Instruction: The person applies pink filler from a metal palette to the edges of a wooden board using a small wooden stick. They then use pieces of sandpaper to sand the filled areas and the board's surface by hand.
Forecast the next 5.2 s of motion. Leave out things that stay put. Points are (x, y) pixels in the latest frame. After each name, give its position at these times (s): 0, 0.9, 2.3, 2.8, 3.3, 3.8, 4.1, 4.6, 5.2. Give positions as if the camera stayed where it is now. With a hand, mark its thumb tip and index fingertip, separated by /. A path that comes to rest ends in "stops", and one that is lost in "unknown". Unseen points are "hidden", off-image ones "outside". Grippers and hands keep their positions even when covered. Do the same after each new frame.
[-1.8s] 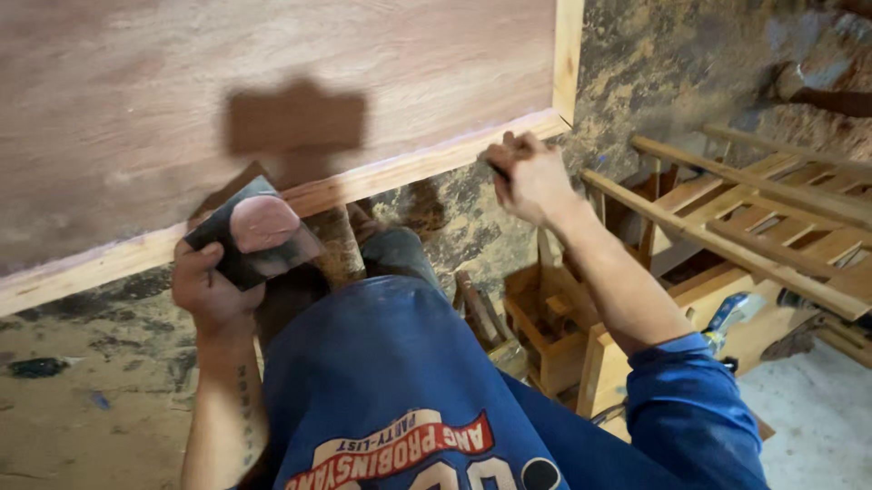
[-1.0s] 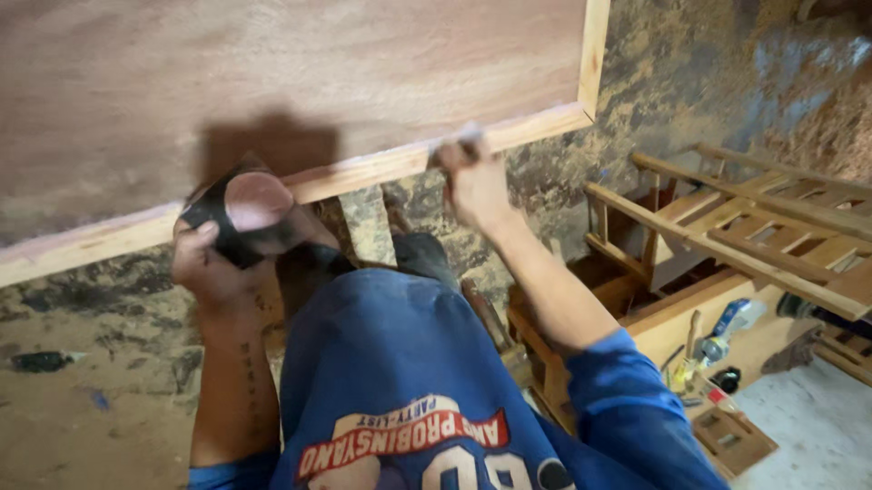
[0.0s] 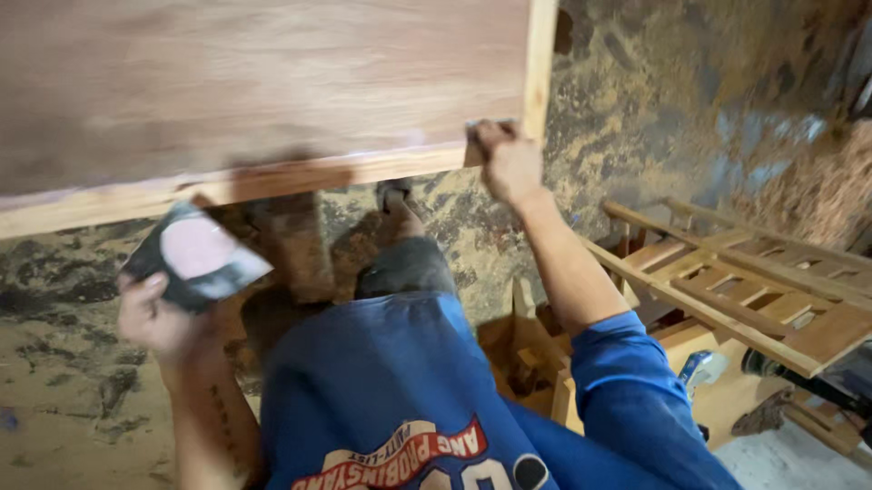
metal palette with pink filler: (195, 256) (401, 306) (682, 184) (742, 186) (760, 202) (774, 220) (709, 225) (544, 271) (571, 185)
flat dark metal scraper: (485, 135) (521, 135) (773, 174) (851, 117) (847, 171) (866, 196) (788, 189) (618, 141) (647, 135)
left hand: (159, 280)/(174, 232) (408, 334)/(374, 315) (665, 211)/(650, 175) (724, 209)/(729, 177) (742, 224)/(750, 195) (755, 232)/(770, 213) (689, 252)/(683, 230) (542, 297)/(519, 281) (569, 211)/(541, 198)
right hand: (484, 144)/(469, 130) (536, 150)/(514, 139) (785, 191)/(776, 160) outside/(867, 75) (859, 174)/(837, 173) outside/(862, 216) (831, 167)/(785, 188) (638, 135)/(609, 137) (662, 116)/(635, 126)

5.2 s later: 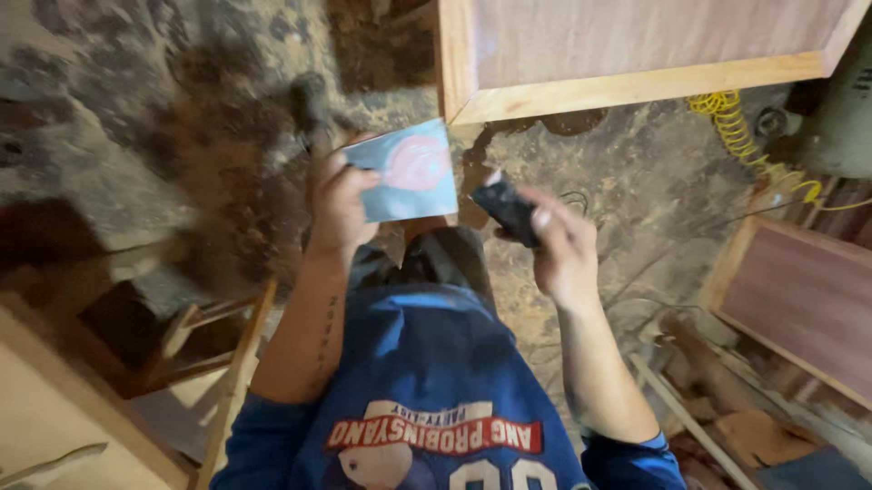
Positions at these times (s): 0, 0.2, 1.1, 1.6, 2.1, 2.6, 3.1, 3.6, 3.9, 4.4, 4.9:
metal palette with pink filler: (401, 171) (461, 167) outside outside outside outside outside outside outside outside outside
flat dark metal scraper: (508, 208) (555, 233) (393, 48) (426, 123) (450, 87) (431, 88) (451, 70) (374, 158) (404, 136) (398, 138) (367, 143)
left hand: (367, 174)/(374, 137) (424, 182)/(433, 138) outside outside outside outside outside outside outside outside outside
right hand: (539, 209)/(516, 191) (577, 268)/(567, 234) (419, 106)/(411, 85) (421, 139)/(430, 133) (432, 84)/(449, 87) (419, 88)/(436, 93) (440, 52)/(439, 44) (384, 179)/(381, 164) (414, 153)/(409, 140) (407, 153)/(406, 133) (366, 161)/(380, 144)

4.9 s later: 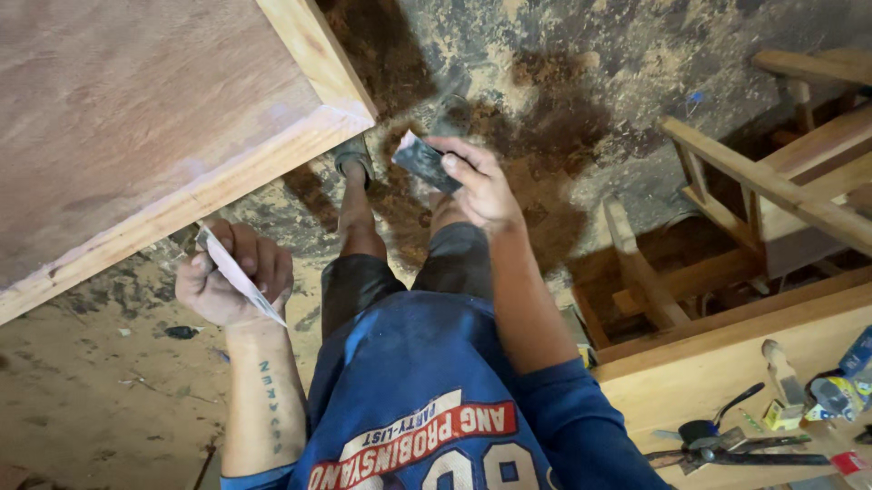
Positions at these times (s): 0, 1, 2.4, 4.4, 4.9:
metal palette with pink filler: (238, 275) (225, 247) (235, 237) hidden (285, 194)
flat dark metal scraper: (426, 162) (367, 143) (402, 166) outside outside
left hand: (198, 261)/(227, 259) (193, 224)/(222, 227) (195, 204)/(229, 214) unknown
right hand: (444, 160)/(426, 144) (358, 166)/(375, 135) (416, 165)/(401, 153) (293, 47)/(264, 48) outside

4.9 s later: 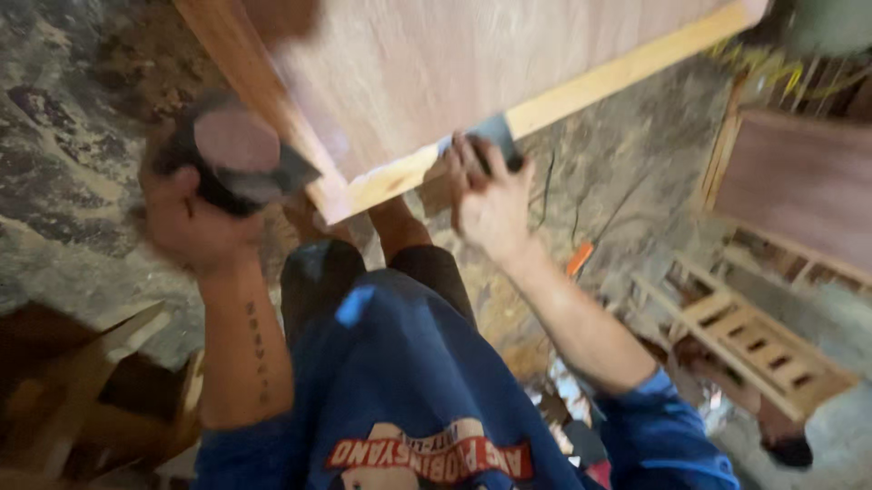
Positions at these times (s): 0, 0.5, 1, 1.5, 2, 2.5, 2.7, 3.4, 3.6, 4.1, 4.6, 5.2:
metal palette with pink filler: (234, 152) (290, 240) (200, 267) (178, 259) (257, 242) (416, 190) (466, 165) (447, 97) (290, 85) (314, 144) (404, 132) (432, 140)
flat dark metal scraper: (485, 143) (500, 141) (415, 171) (420, 166) (488, 130) (557, 152) (555, 185) (510, 210) (532, 128) (570, 119) (632, 92) (690, 59)
left hand: (190, 175)/(189, 133) (253, 259)/(249, 227) (156, 292)/(158, 256) (136, 291)/(131, 237) (209, 259)/(242, 203) (372, 204)/(385, 157) (436, 188)/(460, 140) (420, 119)/(419, 111) (277, 117)/(275, 98) (278, 173)/(275, 134) (374, 161)/(362, 114) (403, 164)/(387, 130)
right hand: (464, 183)/(454, 142) (485, 172)/(474, 132) (400, 201)/(385, 168) (410, 205)/(392, 167) (480, 161)/(463, 134) (550, 195)/(532, 158) (551, 245)/(537, 207) (520, 221)/(505, 214) (514, 163)/(499, 131) (548, 150)/(535, 116) (602, 128)/(594, 100) (662, 96)/(657, 64)

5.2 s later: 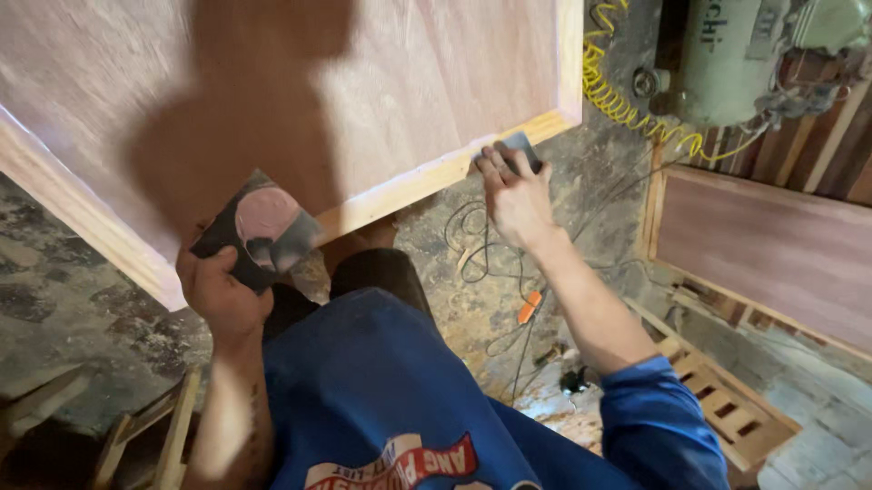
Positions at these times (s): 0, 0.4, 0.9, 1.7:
metal palette with pink filler: (259, 231) (267, 227) (275, 233) (242, 243)
flat dark metal scraper: (510, 154) (546, 123) (568, 123) (500, 146)
left hand: (224, 255)/(208, 225) (239, 246)/(224, 221) (247, 247)/(232, 218) (204, 271)/(196, 236)
right hand: (493, 184)/(483, 157) (526, 159)/(518, 126) (549, 160)/(542, 126) (481, 177)/(462, 151)

